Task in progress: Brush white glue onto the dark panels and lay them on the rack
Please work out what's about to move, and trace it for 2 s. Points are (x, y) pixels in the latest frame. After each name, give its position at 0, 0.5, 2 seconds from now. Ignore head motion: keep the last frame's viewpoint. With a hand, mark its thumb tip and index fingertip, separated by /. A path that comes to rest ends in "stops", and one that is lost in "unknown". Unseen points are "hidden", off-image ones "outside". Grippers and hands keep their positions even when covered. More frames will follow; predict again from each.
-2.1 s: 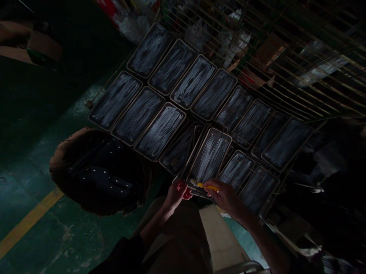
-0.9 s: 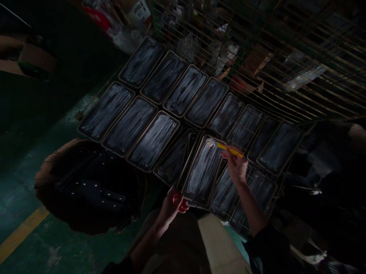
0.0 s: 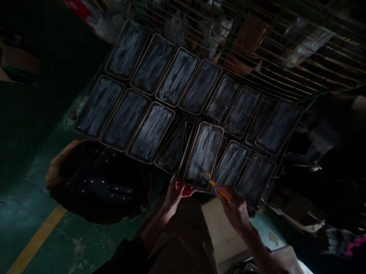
yellow-handled glue brush: (217, 188) (218, 156) (218, 179)
right hand: (220, 193)/(216, 187) (221, 161)/(218, 157) (221, 184)/(217, 179)

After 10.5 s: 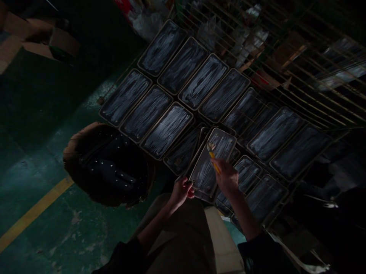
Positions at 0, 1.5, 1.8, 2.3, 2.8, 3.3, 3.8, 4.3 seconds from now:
yellow-handled glue brush: (214, 160) (232, 144) (240, 150) (219, 196) (224, 188) (217, 176) (211, 168) (216, 195)
right hand: (215, 166)/(211, 161) (234, 150)/(231, 145) (240, 155)/(238, 151) (222, 201)/(218, 194) (224, 194)/(222, 188) (221, 176)/(218, 173) (211, 173)/(209, 168) (219, 197)/(216, 192)

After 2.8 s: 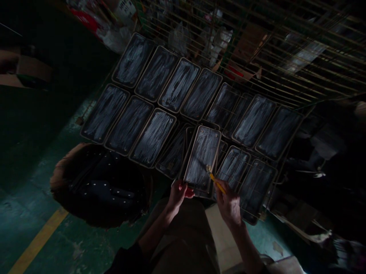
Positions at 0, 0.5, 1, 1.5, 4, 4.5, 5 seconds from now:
yellow-handled glue brush: (216, 180) (206, 170) (200, 164) (209, 188) (267, 191) (218, 163) (210, 171)
dark rectangular panel with tan edging: (202, 158) (203, 159) (203, 158) (203, 157) (229, 109) stops
stack of dark panels: hidden hidden hidden hidden (206, 163) (202, 163) (192, 174)
left hand: (189, 182)/(187, 185) (189, 181)/(187, 185) (189, 181)/(187, 186) (189, 182)/(187, 186) (218, 124)/(210, 121) (193, 159)/(189, 157) (191, 171)/(188, 165)
right hand: (216, 186)/(213, 181) (210, 169)/(207, 167) (200, 169)/(198, 165) (212, 189)/(210, 186) (266, 189)/(255, 185) (214, 164)/(219, 162) (203, 173)/(211, 167)

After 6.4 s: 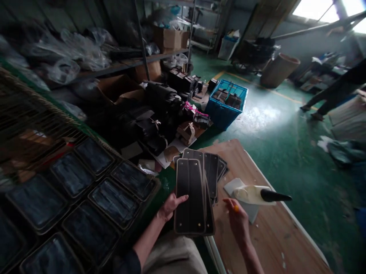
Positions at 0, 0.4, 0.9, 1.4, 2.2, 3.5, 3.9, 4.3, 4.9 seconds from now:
yellow-handled glue brush: (234, 206) (267, 208) (251, 196) (247, 199) (254, 207) (219, 163) (217, 184) (207, 194) (210, 161)
stack of dark panels: (190, 196) (212, 179) (208, 180) stops
left hand: (189, 195)/(188, 186) (214, 179)/(209, 176) (202, 185)/(199, 179) (198, 195)/(194, 196) (203, 193)/(196, 197) (198, 194)/(195, 196) stops
right hand: (228, 202)/(223, 201) (269, 205)/(263, 205) (250, 195)/(248, 195) (247, 199)/(245, 198) (255, 205)/(256, 209) (221, 168)/(218, 165) (220, 190)/(216, 186) (210, 197)/(206, 196) (212, 165)/(209, 163)

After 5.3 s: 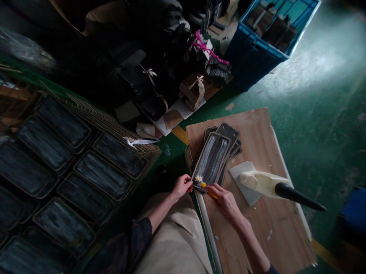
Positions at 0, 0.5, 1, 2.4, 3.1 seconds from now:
yellow-handled glue brush: (206, 187) (225, 157) (216, 172) (218, 194) (222, 163)
right hand: (210, 193)/(203, 191) (227, 162)/(224, 158) (220, 176)/(216, 173) (221, 200)/(216, 196) (225, 167)/(222, 163)

